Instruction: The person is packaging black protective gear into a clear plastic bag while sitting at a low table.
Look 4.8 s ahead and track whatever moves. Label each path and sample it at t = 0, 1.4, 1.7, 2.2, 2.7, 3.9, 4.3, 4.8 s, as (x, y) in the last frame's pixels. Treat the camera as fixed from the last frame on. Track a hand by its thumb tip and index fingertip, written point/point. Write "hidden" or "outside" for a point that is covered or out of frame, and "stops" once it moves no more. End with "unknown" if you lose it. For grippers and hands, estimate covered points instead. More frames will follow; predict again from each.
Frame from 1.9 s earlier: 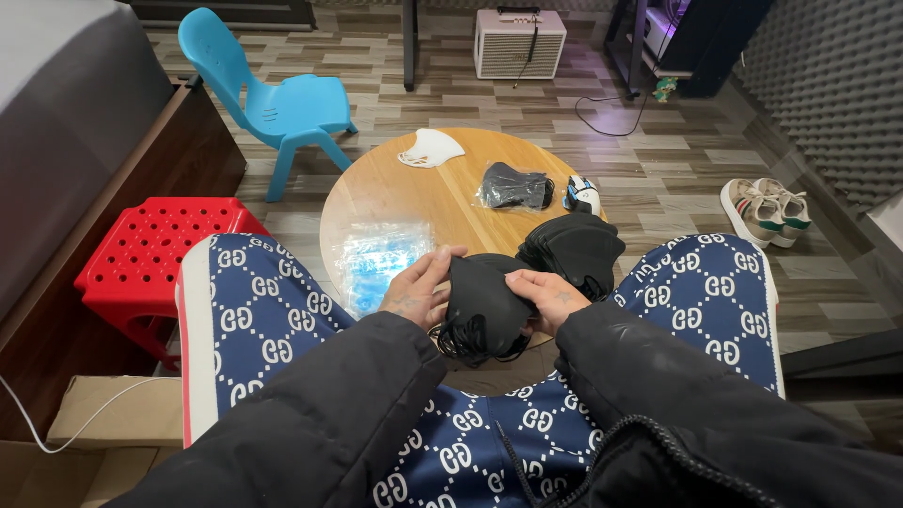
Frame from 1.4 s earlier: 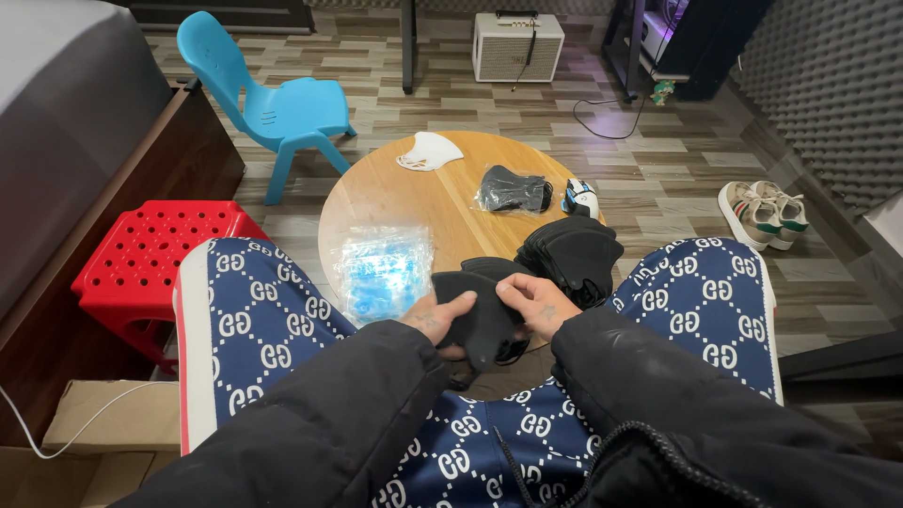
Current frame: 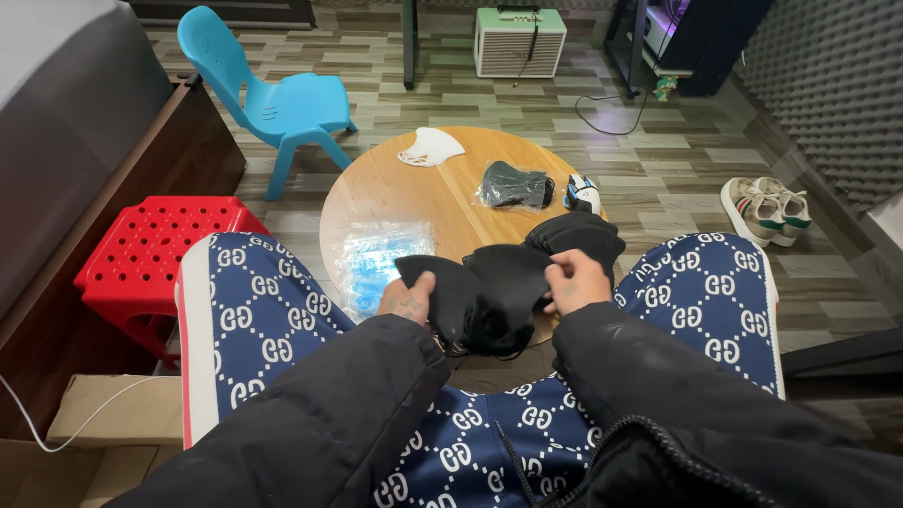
stack of black face masks: (443, 292) (469, 298) (479, 301) (486, 296) (454, 302) (451, 295) (456, 295) (471, 297)
black face mask: hidden hidden hidden hidden (499, 285) (523, 280) (476, 290) hidden
left hand: (435, 271)/(417, 283) (473, 267)/(456, 278) (489, 265)/(468, 271) (454, 246)/(462, 246) (451, 281)/(433, 291) (445, 278)/(422, 288) (451, 271)/(434, 281) (441, 235)/(440, 278)
right hand: (553, 273)/(551, 265) (505, 284)/(504, 296) (506, 279)/(502, 286) (510, 274)/(504, 284) (519, 292)/(519, 294) (568, 267)/(568, 264) (512, 279)/(512, 274) (511, 282)/(509, 281)

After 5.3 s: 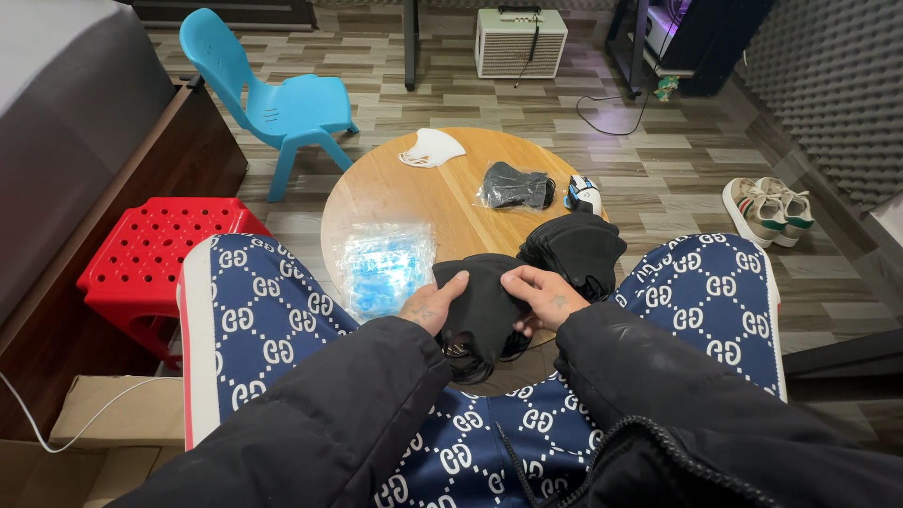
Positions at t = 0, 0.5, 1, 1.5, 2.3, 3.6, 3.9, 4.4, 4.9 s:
stack of black face masks: (476, 303) (487, 300) (471, 304) (455, 301) (455, 300) (469, 299) (477, 301) stops
left hand: (473, 272)/(458, 283) (448, 252)/(460, 248) (462, 279)/(448, 292) (447, 279)/(426, 290) (448, 279)/(426, 289) (465, 271)/(454, 281) (454, 246)/(446, 277) (457, 252)/(457, 256) (440, 245)/(457, 251)
right hand: (505, 277)/(502, 288) (509, 274)/(507, 284) (505, 284)/(502, 292) (517, 307)/(521, 299) (546, 289)/(545, 282) (507, 280)/(511, 282) (509, 279)/(515, 281) (505, 273)/(501, 284) (500, 272)/(495, 285)

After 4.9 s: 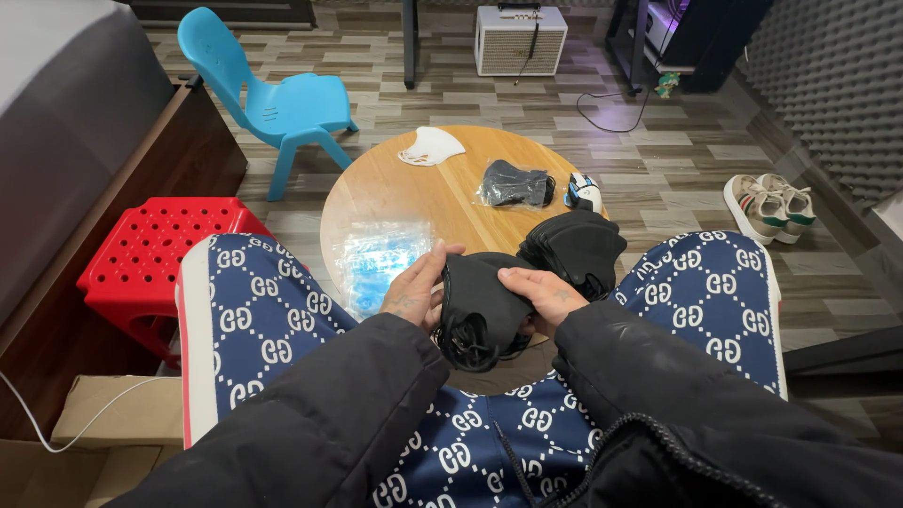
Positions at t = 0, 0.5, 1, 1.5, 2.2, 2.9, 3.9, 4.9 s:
stack of black face masks: (481, 301) (476, 307) (454, 298) (453, 298) (447, 292) (473, 299) (482, 299) (456, 296)
black face mask: hidden hidden (503, 282) (501, 284) (490, 298) hidden hidden hidden
left hand: (439, 245)/(457, 250) (475, 289)/(461, 295) (445, 280)/(426, 288) (442, 280)/(423, 288) (453, 275)/(433, 284) (452, 251)/(440, 281) (444, 249)/(457, 251) (451, 283)/(428, 288)
right hand: (500, 271)/(495, 284) (498, 282)/(495, 290) (517, 312)/(519, 302) (525, 304)/(535, 298) (522, 283)/(515, 274) (505, 281)/(513, 281) (503, 271)/(498, 283) (515, 308)/(521, 297)

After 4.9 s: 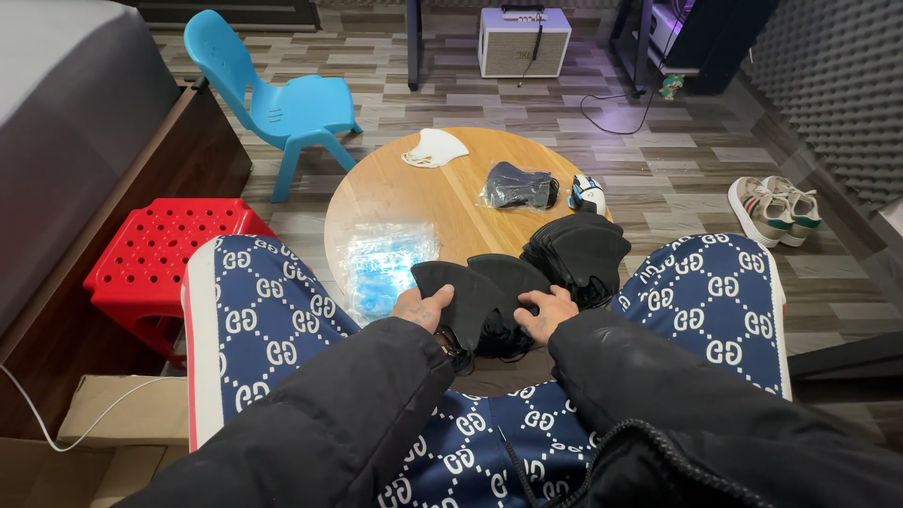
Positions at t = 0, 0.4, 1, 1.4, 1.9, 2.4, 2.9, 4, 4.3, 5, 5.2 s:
stack of black face masks: (459, 298) (457, 298) (434, 286) (464, 295) (471, 298) (485, 301) (487, 300) (449, 294) (450, 295) (449, 294) (432, 286)
black face mask: hidden hidden hidden hidden hidden hidden hidden (503, 282) (503, 282) (508, 283) (521, 265)
left hand: (454, 284)/(431, 290) (455, 285)/(433, 289) (441, 268)/(419, 279) (465, 273)/(447, 278) (468, 266)/(452, 279) (443, 249)/(451, 247) (453, 249)/(463, 258) (443, 276)/(422, 283) (450, 276)/(425, 284) (444, 276)/(418, 284) (423, 269)/(399, 280)
right hand: (518, 310)/(524, 299) (531, 293)/(538, 289) (535, 271)/(537, 260) (508, 282)/(509, 273) (508, 281)/(508, 283) (511, 269)/(507, 281) (511, 268)/(505, 279) (505, 319)/(510, 295) (511, 315)/(513, 303) (541, 280)/(544, 269) (562, 262)/(561, 257)

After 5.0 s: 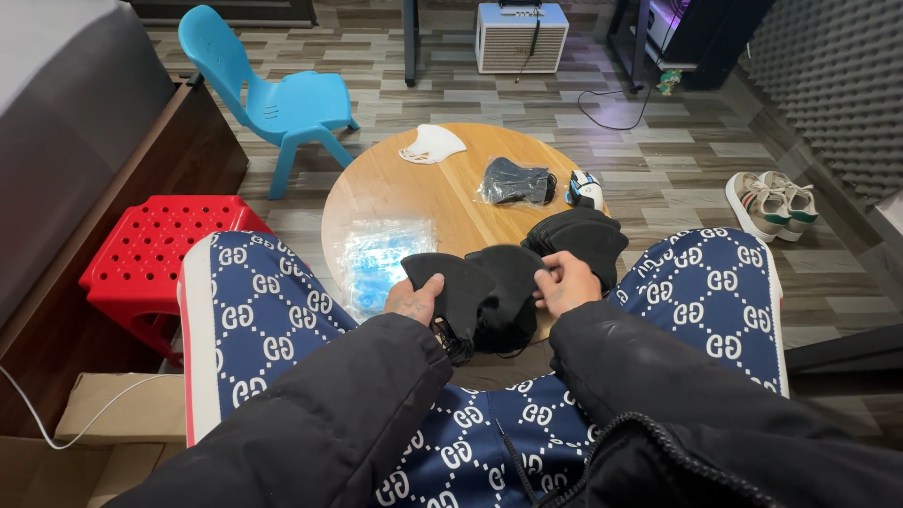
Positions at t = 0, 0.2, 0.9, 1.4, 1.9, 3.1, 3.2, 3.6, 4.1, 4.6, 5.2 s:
stack of black face masks: (449, 291) (432, 283) (468, 293) (474, 299) (488, 297) (456, 295) (458, 296) (458, 297) (458, 298) (430, 284) (464, 291)
black face mask: (508, 279) (521, 262) hidden hidden hidden hidden hidden hidden hidden hidden hidden
black face mask: hidden hidden hidden hidden hidden (505, 280) (505, 280) (505, 280) (508, 286) (521, 265) hidden
left hand: (444, 273)/(417, 281) (422, 266)/(398, 277) (458, 266)/(447, 276) (472, 269)/(458, 276) (449, 247)/(455, 242) (456, 279)/(434, 284) (456, 279)/(434, 285) (457, 279)/(435, 284) (454, 281)/(433, 286) (423, 264)/(401, 274) (461, 266)/(446, 270)
right hand: (541, 277)/(544, 265) (562, 259)/(561, 254) (510, 282)/(513, 273) (505, 277)/(505, 288) (511, 265)/(505, 274) (514, 301)/(517, 297) (515, 304)/(518, 297) (520, 301)/(528, 296) (541, 288)/(544, 281) (559, 261)/(557, 258) (509, 276)/(511, 266)

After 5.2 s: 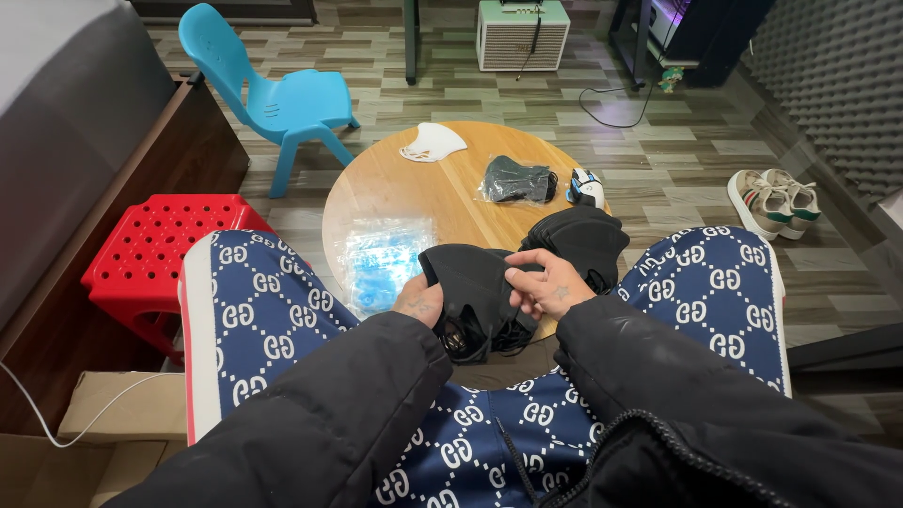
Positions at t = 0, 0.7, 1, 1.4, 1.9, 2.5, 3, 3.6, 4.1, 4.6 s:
stack of black face masks: (466, 289) (475, 295) (484, 292) (484, 293) (451, 293) (449, 291) (449, 290) (430, 279) (467, 288) (472, 289)
black face mask: hidden hidden hidden hidden (503, 277) (503, 277) (505, 284) (520, 266) hidden hidden
left hand: (463, 264)/(447, 268) (477, 262)/(460, 274) (442, 242)/(448, 240) (445, 245)/(460, 250) (440, 275)/(425, 284) (445, 270)/(425, 280) (443, 270)/(425, 279) (427, 258)/(404, 271) (461, 269)/(444, 273) (465, 267)/(452, 271)
right hand: (511, 274)/(512, 264) (503, 265)/(499, 277) (508, 263)/(505, 276) (508, 264)/(501, 274) (514, 283)/(516, 289) (508, 320)/(512, 298) (520, 306)/(523, 301) (554, 256)/(554, 249) (513, 270)/(513, 262) (512, 273)/(510, 271)

